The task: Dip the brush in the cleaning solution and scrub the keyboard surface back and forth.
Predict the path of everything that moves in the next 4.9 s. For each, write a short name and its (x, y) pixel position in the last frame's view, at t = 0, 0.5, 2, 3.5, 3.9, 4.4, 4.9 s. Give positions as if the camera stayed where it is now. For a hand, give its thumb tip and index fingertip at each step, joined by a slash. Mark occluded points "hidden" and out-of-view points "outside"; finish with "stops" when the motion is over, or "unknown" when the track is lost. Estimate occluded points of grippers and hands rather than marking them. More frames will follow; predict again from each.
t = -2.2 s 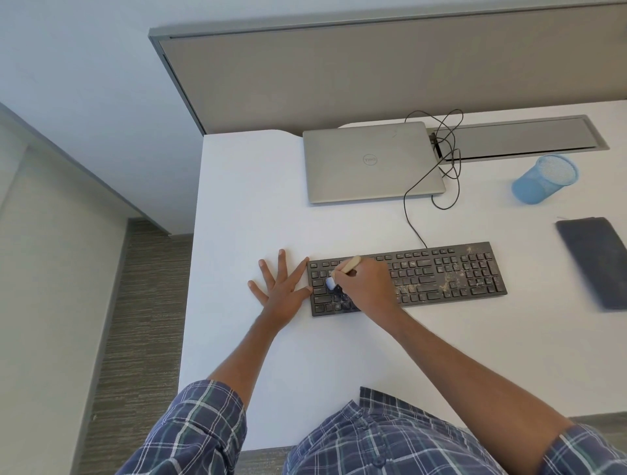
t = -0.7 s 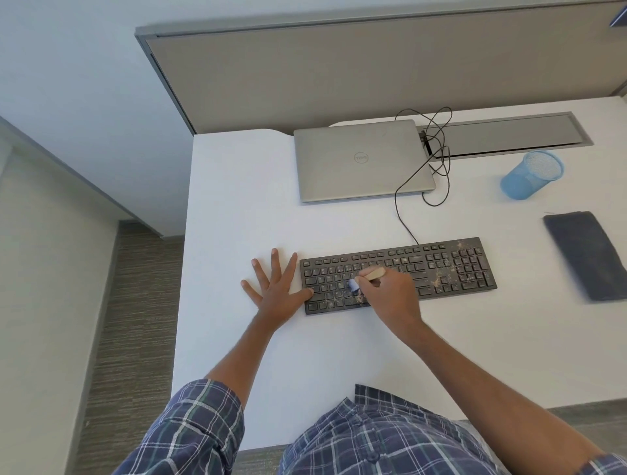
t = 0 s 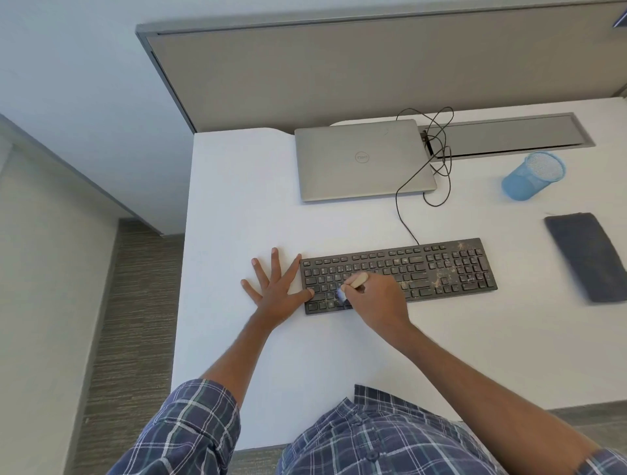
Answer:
small wooden-handled brush: (348, 289) (344, 287) (352, 272) (359, 273) (362, 268) (368, 267) (370, 269)
right hand: (347, 288)/(345, 292) (344, 285)/(343, 290) (350, 269)/(349, 276) (361, 271)/(360, 283) (363, 267)/(360, 276) (373, 268)/(370, 279) (372, 269)/(371, 280)

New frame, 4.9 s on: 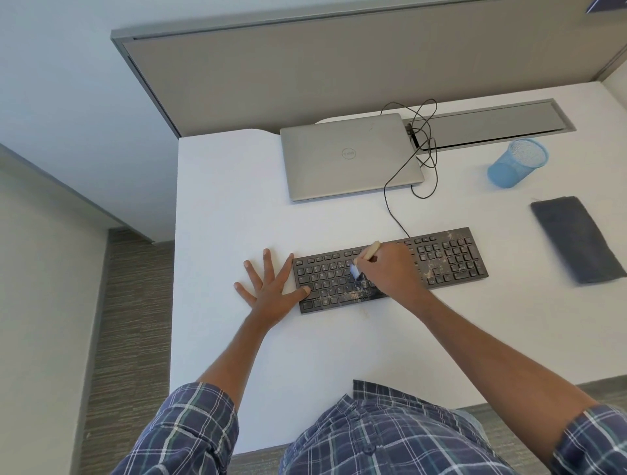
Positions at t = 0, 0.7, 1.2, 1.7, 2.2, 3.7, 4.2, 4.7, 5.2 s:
small wooden-handled brush: (362, 264) (364, 277) (363, 273) (372, 271) (373, 274) (377, 260) (432, 258) (428, 258) (419, 258)
right hand: (364, 264)/(364, 275) (367, 276)/(376, 286) (367, 273)/(375, 285) (378, 270)/(386, 285) (377, 269)/(383, 288) (369, 270)/(375, 266) (430, 266)/(431, 262) (428, 262)/(427, 268) (420, 260)/(417, 270)

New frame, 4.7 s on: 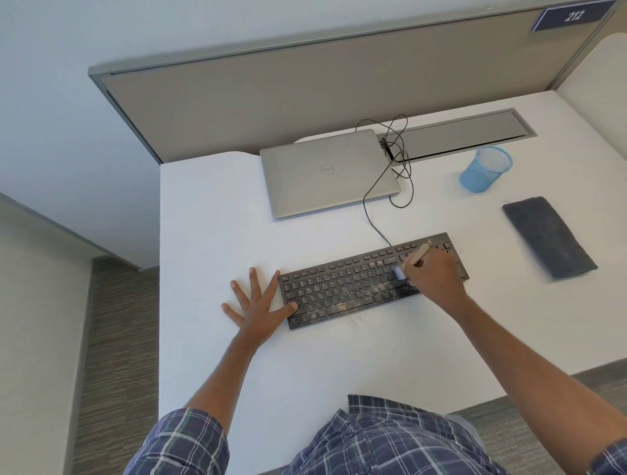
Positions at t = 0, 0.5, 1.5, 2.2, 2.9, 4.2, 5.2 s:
small wooden-handled brush: (409, 264) (400, 265) (389, 270) (386, 267) (372, 269) (359, 272) (362, 277)
right hand: (410, 269)/(409, 274) (401, 268)/(399, 277) (390, 275)/(394, 283) (388, 268)/(388, 278) (376, 268)/(381, 283) (361, 272)/(362, 285) (367, 275)/(373, 289)

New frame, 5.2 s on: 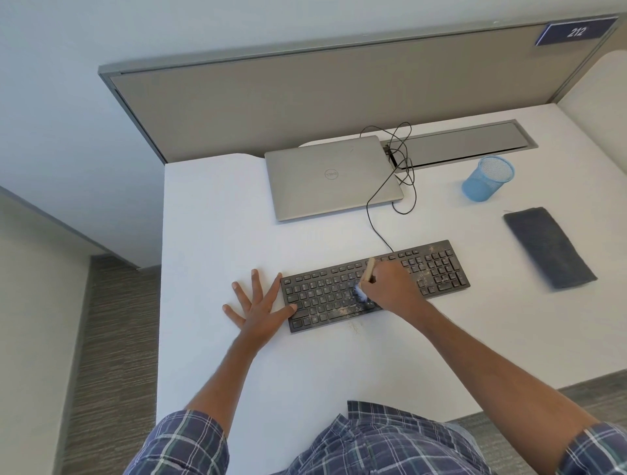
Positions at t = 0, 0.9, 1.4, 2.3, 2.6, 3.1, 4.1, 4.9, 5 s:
small wooden-handled brush: (364, 282) (357, 286) (355, 280) (409, 265) (379, 273) (327, 286) (298, 311) (357, 288) (338, 290)
left hand: (296, 310)/(282, 276) (295, 311)/(282, 276) (295, 311)/(282, 276) (293, 307)/(283, 275) (283, 299)/(281, 274) (281, 296)/(281, 273) (278, 303)/(281, 273) stops
right hand: (369, 280)/(375, 294) (359, 279)/(367, 296) (357, 272)/(365, 291) (400, 263)/(406, 272) (373, 271)/(378, 278) (320, 284)/(326, 291) (301, 312)/(293, 316) (350, 293)/(351, 293) (333, 296)/(335, 296)

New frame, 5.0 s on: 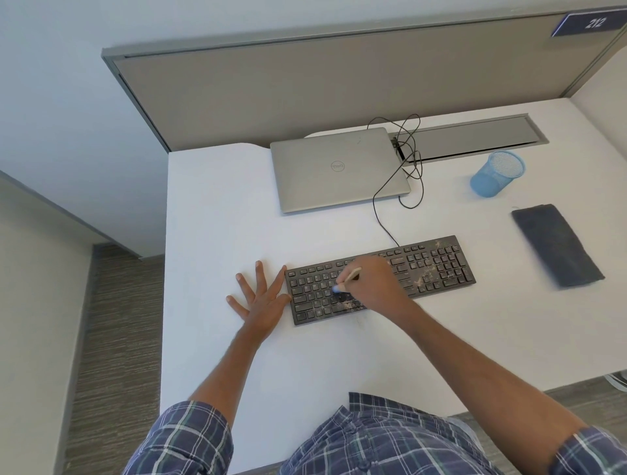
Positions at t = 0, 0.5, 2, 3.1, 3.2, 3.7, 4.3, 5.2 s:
small wooden-handled brush: (344, 283) (373, 279) (319, 290) (348, 278) (339, 285) (350, 281) (355, 280) (385, 275)
right hand: (338, 290)/(340, 289) (371, 279)/(371, 285) (314, 288)/(322, 296) (344, 277)/(346, 282) (335, 283)/(338, 289) (346, 281)/(350, 283) (354, 280)/(356, 282) (387, 272)/(389, 277)

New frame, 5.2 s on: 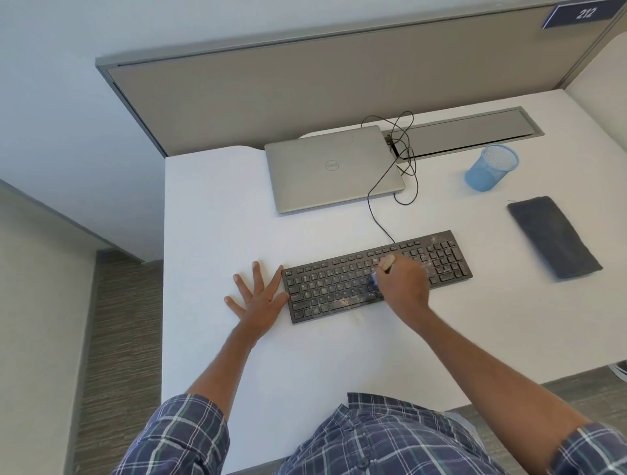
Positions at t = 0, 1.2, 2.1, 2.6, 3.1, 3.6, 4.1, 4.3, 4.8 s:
small wooden-handled brush: (380, 271) (390, 271) (396, 265) (412, 265) (397, 269) (394, 270) (413, 260) (410, 269) (393, 273)
left hand: (284, 297)/(284, 267) (285, 296)/(284, 268) (282, 296)/(285, 267) (289, 288)/(281, 264) (307, 288)/(283, 265) stops
right hand: (382, 268)/(384, 273) (385, 272)/(389, 274) (386, 268)/(388, 268) (409, 265)/(411, 266) (397, 269)/(399, 270) (390, 272)/(391, 271) (406, 265)/(409, 266) (406, 269)/(409, 272) (387, 276)/(389, 275)

